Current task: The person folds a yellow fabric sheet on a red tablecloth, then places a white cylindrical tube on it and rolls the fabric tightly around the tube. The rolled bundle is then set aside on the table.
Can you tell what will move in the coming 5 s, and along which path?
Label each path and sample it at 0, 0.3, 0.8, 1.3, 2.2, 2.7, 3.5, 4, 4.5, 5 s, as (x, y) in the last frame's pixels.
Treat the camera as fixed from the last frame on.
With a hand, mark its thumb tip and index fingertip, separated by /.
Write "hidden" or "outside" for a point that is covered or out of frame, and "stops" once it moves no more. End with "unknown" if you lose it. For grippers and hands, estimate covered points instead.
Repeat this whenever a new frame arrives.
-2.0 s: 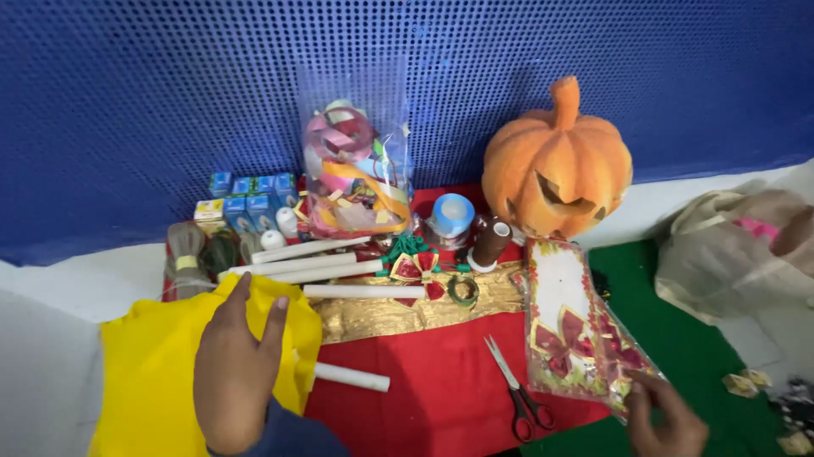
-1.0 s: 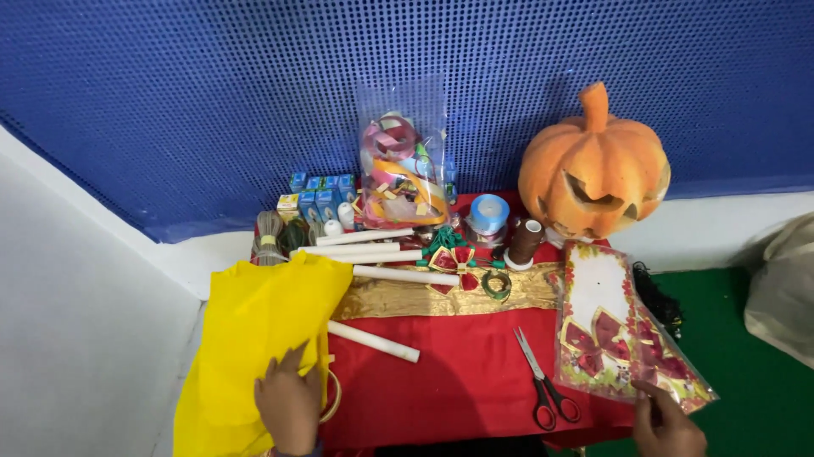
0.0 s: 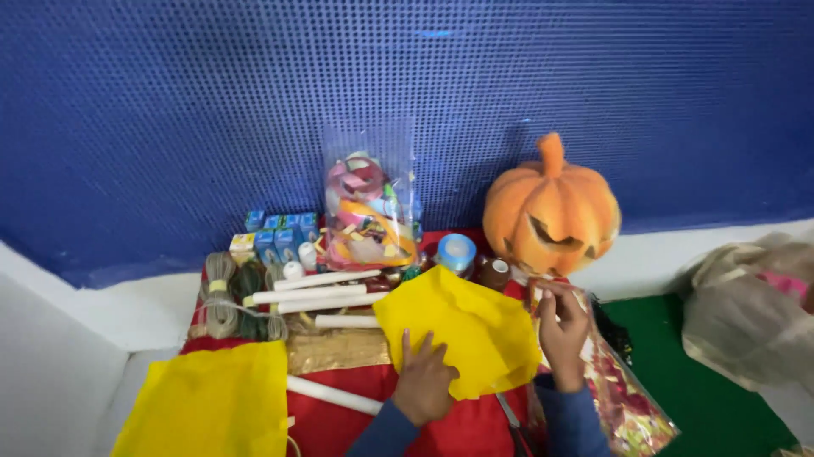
creased yellow fabric sheet: (460, 330) (450, 332) (458, 342) (462, 331) (446, 333) (443, 336) (443, 305) (446, 314) (456, 322) (438, 326)
left hand: (452, 392)/(458, 378) (447, 398)/(447, 371) (454, 361)/(447, 344) (407, 321)/(371, 294) (392, 307)/(392, 310) (387, 316)/(384, 305) (378, 311)/(372, 303) (368, 315)/(364, 297) (387, 337)/(378, 318) (363, 306)/(361, 311)
right hand: (550, 291)/(538, 285) (507, 304)/(504, 294) (514, 323)/(513, 304) (544, 305)/(535, 296) (523, 300)/(518, 300) (490, 335)/(504, 306) (513, 313)/(514, 295) (523, 306)/(520, 297) (536, 302)/(536, 296) (509, 312)/(506, 313)

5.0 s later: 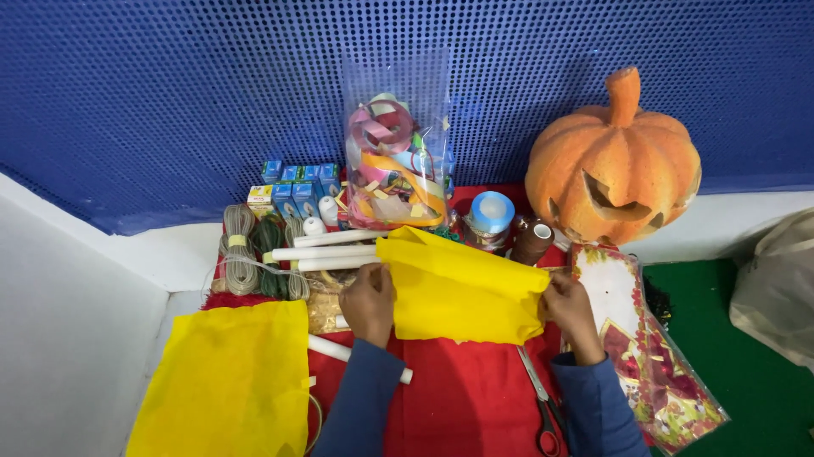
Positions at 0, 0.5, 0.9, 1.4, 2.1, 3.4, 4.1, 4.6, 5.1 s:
flat yellow fabric sheet: (232, 381) (232, 381) (232, 381) (226, 402) (220, 395) (485, 442) (454, 441) (444, 424) (443, 410)
left hand: (384, 266)/(381, 271) (398, 267)/(371, 245) (387, 264)/(361, 241) (335, 379)/(298, 357) (298, 423)/(271, 423) outside/(486, 440) (429, 431)/(414, 390) (421, 389)/(398, 349) (421, 373)/(396, 332)
right hand: (542, 275)/(538, 276) (548, 279)/(540, 267) (557, 278)/(553, 257) (551, 264)/(547, 258) (543, 266)/(535, 263) (547, 263)/(540, 262) (508, 444)/(494, 422) (477, 406)/(478, 377) (465, 372)/(473, 341)

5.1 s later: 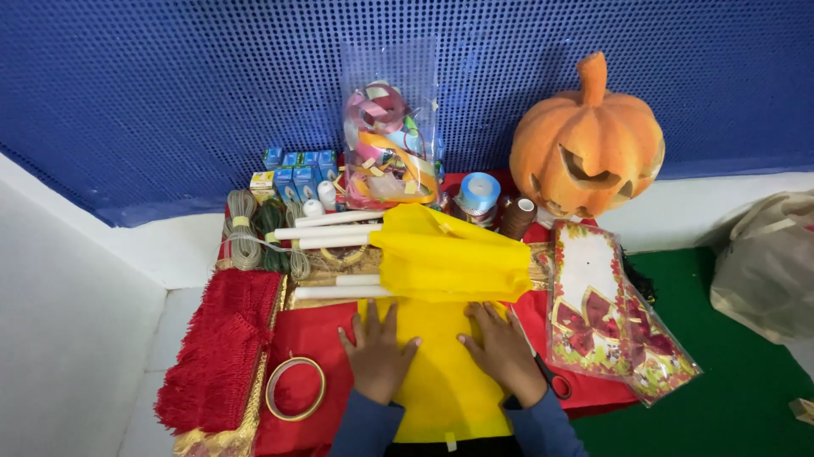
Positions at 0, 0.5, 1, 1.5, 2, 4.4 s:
left hand: (418, 340)/(394, 304) (416, 326)/(395, 292) (435, 356)/(407, 310) (417, 377)/(400, 340) (405, 381)/(389, 345) unknown
right hand: (459, 336)/(466, 310) (453, 337)/(463, 297) (446, 363)/(451, 319) (448, 361)/(450, 321) (448, 360)/(451, 321) (363, 340)/(359, 323)

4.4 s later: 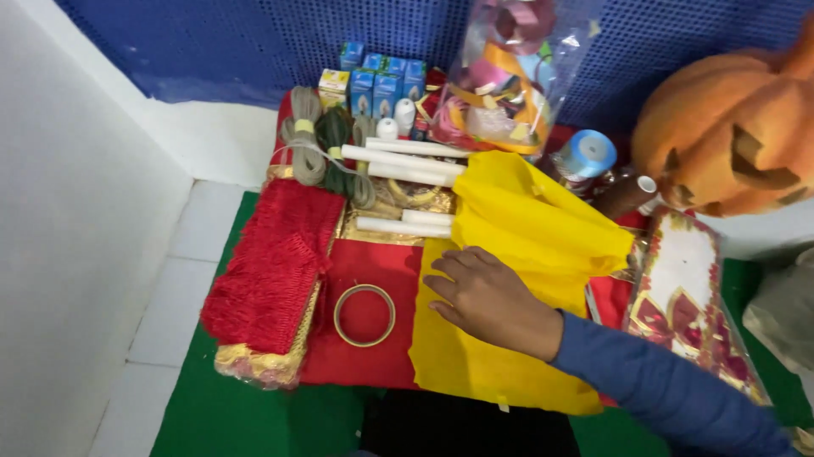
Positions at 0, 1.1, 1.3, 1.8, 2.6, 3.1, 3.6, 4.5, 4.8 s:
white cylindrical tube: (407, 227) (382, 229) (376, 212) (528, 225) (601, 386) (498, 374) (481, 394) stops
right hand: (432, 305)/(428, 284) (394, 236)/(389, 226) (381, 228)/(372, 197) (570, 216)/(599, 200) (639, 398)/(679, 390) (529, 429)/(523, 427) (515, 349)/(507, 333) (509, 343)/(513, 352) (507, 344)/(510, 350)

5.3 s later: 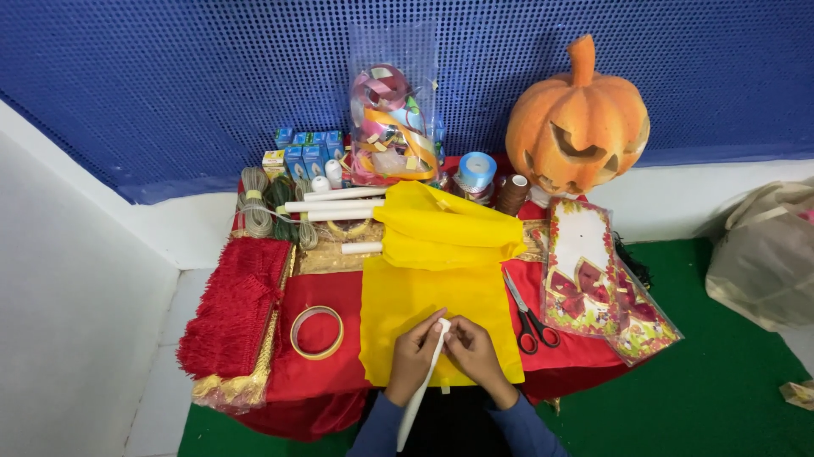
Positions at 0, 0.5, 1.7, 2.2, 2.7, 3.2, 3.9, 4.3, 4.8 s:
left hand: (440, 326)/(446, 312) (437, 324)/(443, 312) (434, 324)/(443, 313) (431, 322)/(443, 311) (415, 317)/(429, 306) (419, 319)/(431, 307) (432, 323)/(446, 334) (433, 325)/(449, 330) (433, 326)/(449, 325)
right hand: (443, 331)/(443, 337) (445, 333)/(440, 337) (445, 332)/(447, 338) (448, 331)/(448, 337) (467, 322)/(471, 326) (462, 323)/(468, 326) (459, 321)/(457, 310) (457, 323)/(453, 320) (453, 323)/(451, 315)

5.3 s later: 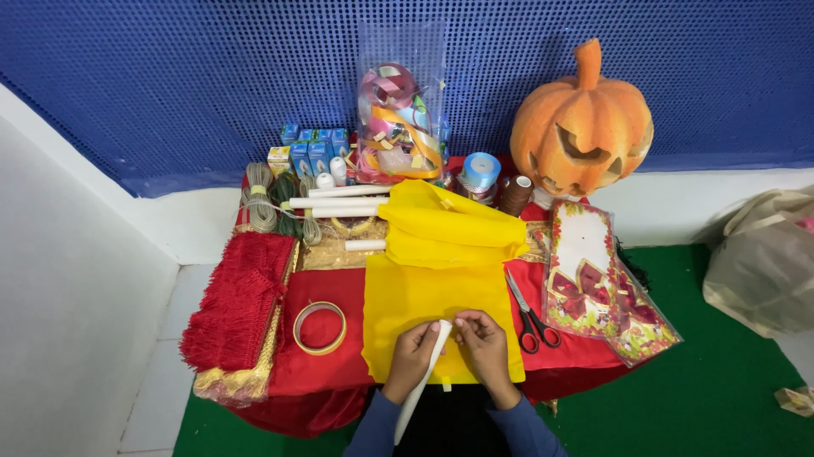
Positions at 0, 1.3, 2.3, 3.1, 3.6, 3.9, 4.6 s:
left hand: (437, 324)/(453, 329) (442, 327)/(449, 344) (440, 326)/(442, 350) (441, 328)/(456, 331) (442, 328)/(452, 338) (441, 329)/(454, 331) (441, 328)/(454, 327)
right hand: (457, 320)/(457, 318) (457, 323)/(456, 321) (454, 325)/(446, 318) (462, 320)/(459, 320) (464, 320)/(463, 319) (462, 321)/(459, 315) (496, 327)/(502, 320)

